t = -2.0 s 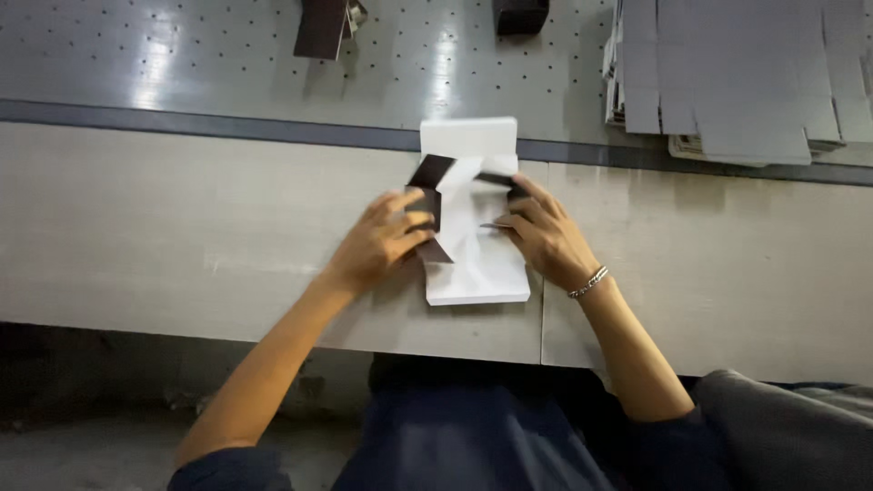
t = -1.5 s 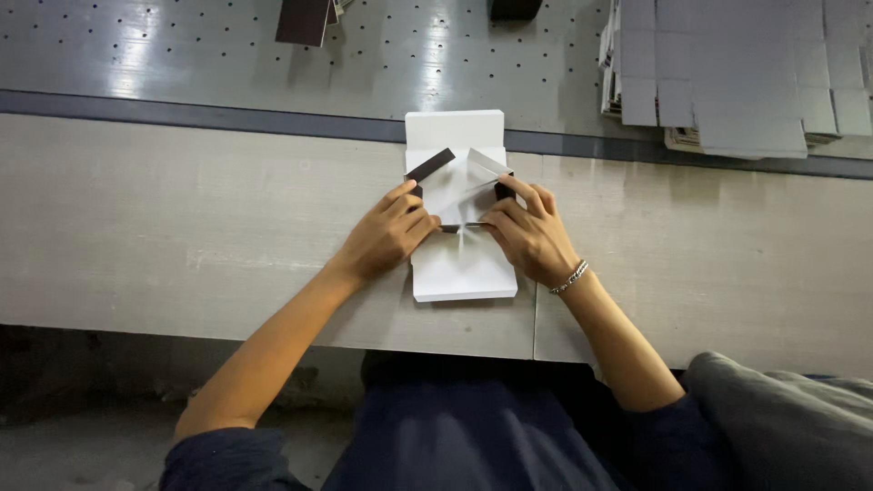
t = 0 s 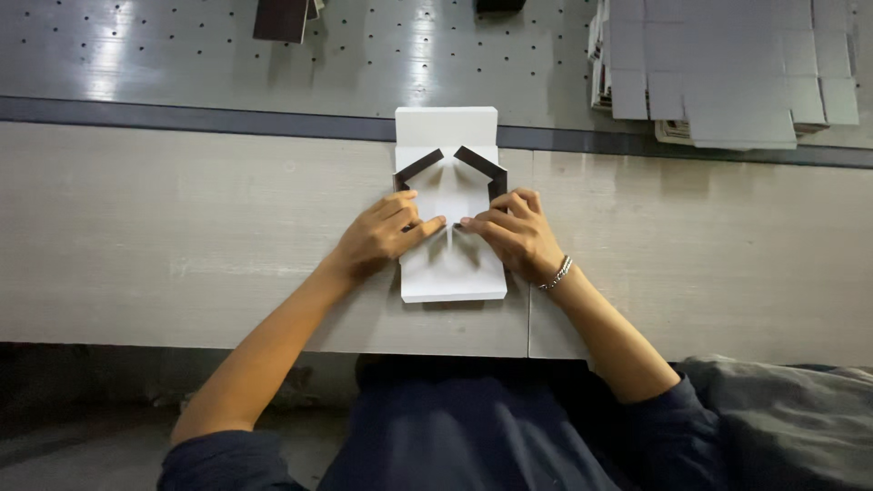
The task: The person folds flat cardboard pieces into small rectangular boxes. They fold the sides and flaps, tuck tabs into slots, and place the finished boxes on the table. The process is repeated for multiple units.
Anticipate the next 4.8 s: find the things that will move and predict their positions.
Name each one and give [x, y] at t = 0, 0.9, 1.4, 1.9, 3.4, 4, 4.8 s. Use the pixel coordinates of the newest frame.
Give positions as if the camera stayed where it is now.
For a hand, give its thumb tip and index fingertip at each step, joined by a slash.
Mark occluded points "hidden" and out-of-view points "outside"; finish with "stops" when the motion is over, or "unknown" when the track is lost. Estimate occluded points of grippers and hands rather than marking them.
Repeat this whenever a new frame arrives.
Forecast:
dark cardboard box with white inside: [450, 205] [461, 194] [465, 195] [463, 197] [480, 199] [472, 197] [480, 202]
left hand: [428, 222]/[440, 221] [414, 257]/[445, 227] [447, 241]/[444, 195] [435, 232]/[432, 232] [487, 277]/[468, 243] [448, 244]/[447, 249] [450, 279]/[460, 263]
right hand: [474, 225]/[464, 224] [497, 245]/[474, 228] [498, 220]/[502, 212] [486, 250]/[504, 239] [502, 285]/[495, 262] [479, 274]/[482, 259] [481, 269]/[488, 262]

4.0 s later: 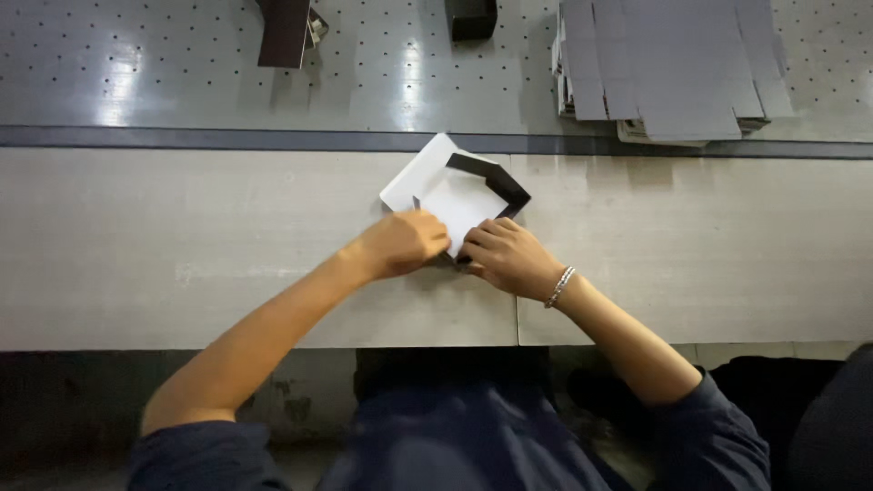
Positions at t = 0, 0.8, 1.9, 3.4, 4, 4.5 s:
dark cardboard box with white inside: [456, 198] [463, 201] [466, 218] [455, 235] [459, 227] [458, 214]
left hand: [437, 243]/[435, 247] [439, 275]/[448, 260] [455, 276]/[454, 261] [431, 236]/[433, 231] [402, 253]/[434, 235] [435, 234]/[430, 203]
right hand: [466, 268]/[468, 253] [467, 262]/[473, 255] [461, 282]/[465, 267] [474, 230]/[482, 234] [501, 252]/[474, 230] [488, 214]/[488, 192]

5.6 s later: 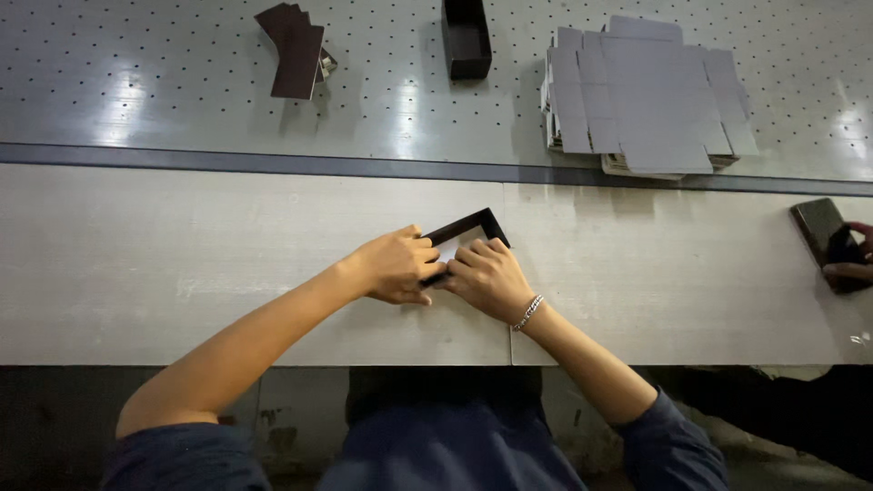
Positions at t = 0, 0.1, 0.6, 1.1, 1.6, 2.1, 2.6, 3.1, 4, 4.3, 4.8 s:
dark cardboard box with white inside: [458, 244] [460, 244] [456, 244] [456, 245] [458, 244] [451, 252] [442, 230] [440, 236] [438, 218] [446, 229] [446, 229]
dark brown insert card: [297, 61] [297, 61] [297, 61] [297, 61] [297, 61] [297, 61] [297, 61] [297, 61] [309, 44] [426, 137] [480, 230]
left hand: [429, 306]/[430, 270] [429, 310]/[426, 273] [430, 306]/[432, 277] [432, 293]/[432, 276] [434, 287]/[440, 267] [440, 276]/[445, 267] [444, 264]/[442, 253] [459, 280]/[444, 254] [296, 80]/[291, 69] [392, 171]/[396, 173] [446, 249]/[459, 246]
right hand: [441, 280]/[454, 273] [441, 280]/[456, 274] [445, 280]/[452, 272] [444, 282]/[455, 273] [440, 279]/[457, 273] [490, 289]/[476, 277] [487, 261]/[470, 260] [485, 286]/[470, 274] [447, 280]/[443, 243] [533, 213]/[506, 174] [508, 224]/[509, 205]

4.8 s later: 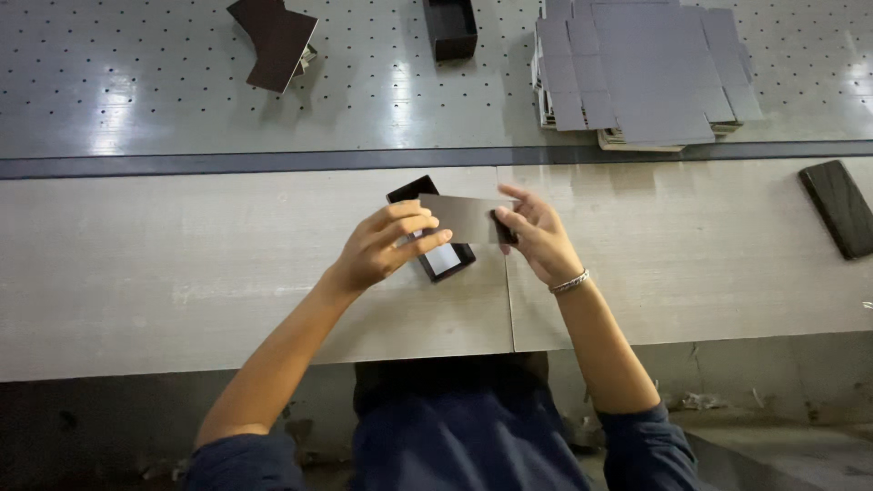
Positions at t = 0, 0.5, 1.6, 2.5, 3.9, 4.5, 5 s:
dark cardboard box with white inside: [431, 232] [417, 258] [455, 255] [460, 252] [405, 22] [406, 28] [407, 40]
dark brown insert card: [467, 220] [498, 220] [456, 257] [483, 254] hidden hidden hidden
flat white and dark box blank: [648, 64] [648, 64] [648, 64] [648, 64] [648, 64] [648, 64] [630, 92]
left hand: [434, 240]/[448, 236] [401, 282]/[413, 193] [447, 291]/[429, 237] [474, 266]/[488, 270] [413, 75]/[414, 47] [401, 73]/[411, 49] [410, 78]/[380, 8]
right hand: [499, 210]/[500, 189] [535, 212]/[534, 214] [481, 244]/[502, 247] [504, 239]/[494, 236] [457, 66]/[458, 50] [505, 93]/[512, 60] [636, 113]/[632, 105]

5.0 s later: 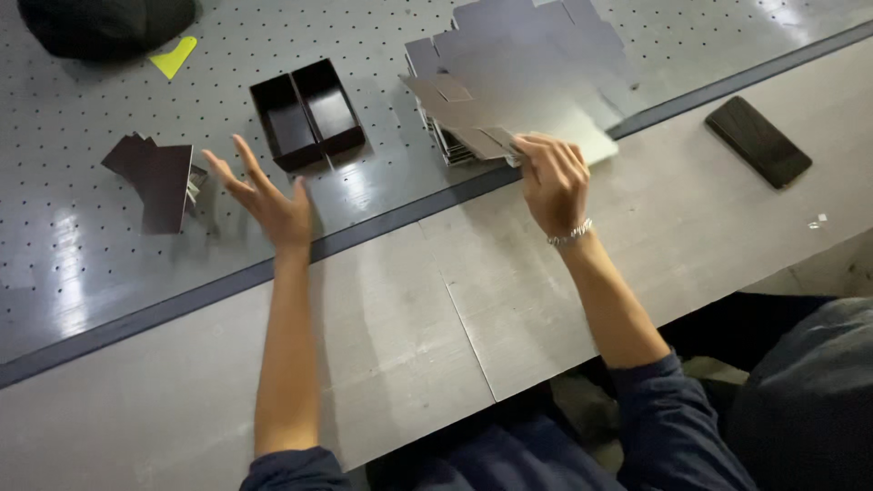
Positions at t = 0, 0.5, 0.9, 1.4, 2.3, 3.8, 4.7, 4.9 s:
flat white and dark box blank: [511, 120] [434, 225] [383, 289] [388, 294] [391, 293] [384, 291] stops
left hand: [300, 173]/[236, 132] [397, 316]/[422, 278] [374, 379]/[383, 326] [372, 373]/[385, 340] [366, 317]/[367, 302] [356, 368]/[369, 364] [422, 412]/[381, 334] [446, 411]/[406, 324]
right hand: [518, 147]/[511, 142] [512, 278]/[518, 280] [453, 364]/[450, 293] [453, 369]/[415, 315] [417, 295]/[418, 248] [437, 339]/[430, 335] [424, 326]/[413, 287] [413, 334]/[392, 299]

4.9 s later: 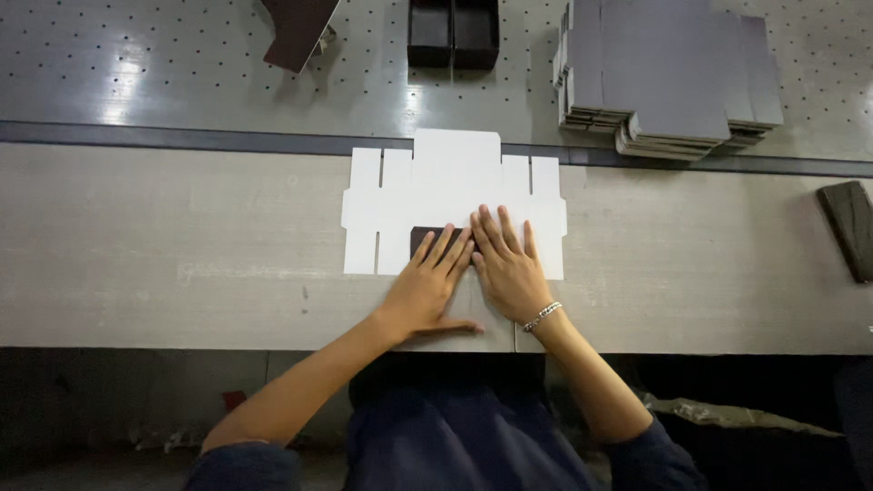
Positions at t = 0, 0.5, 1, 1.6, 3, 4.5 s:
flat white and dark box blank: [454, 210] [455, 209] [454, 213] [455, 214] [460, 229] [463, 225]
left hand: [480, 335]/[476, 244] [480, 321]/[478, 239] [456, 276]/[453, 237] [448, 231]/[463, 204] [395, 328]/[402, 250] [424, 291]/[412, 247]
right hand: [475, 257]/[471, 217] [476, 263]/[470, 222] [482, 259]/[481, 241] [477, 220]/[463, 198] [520, 216]/[547, 188] [508, 276]/[525, 243]

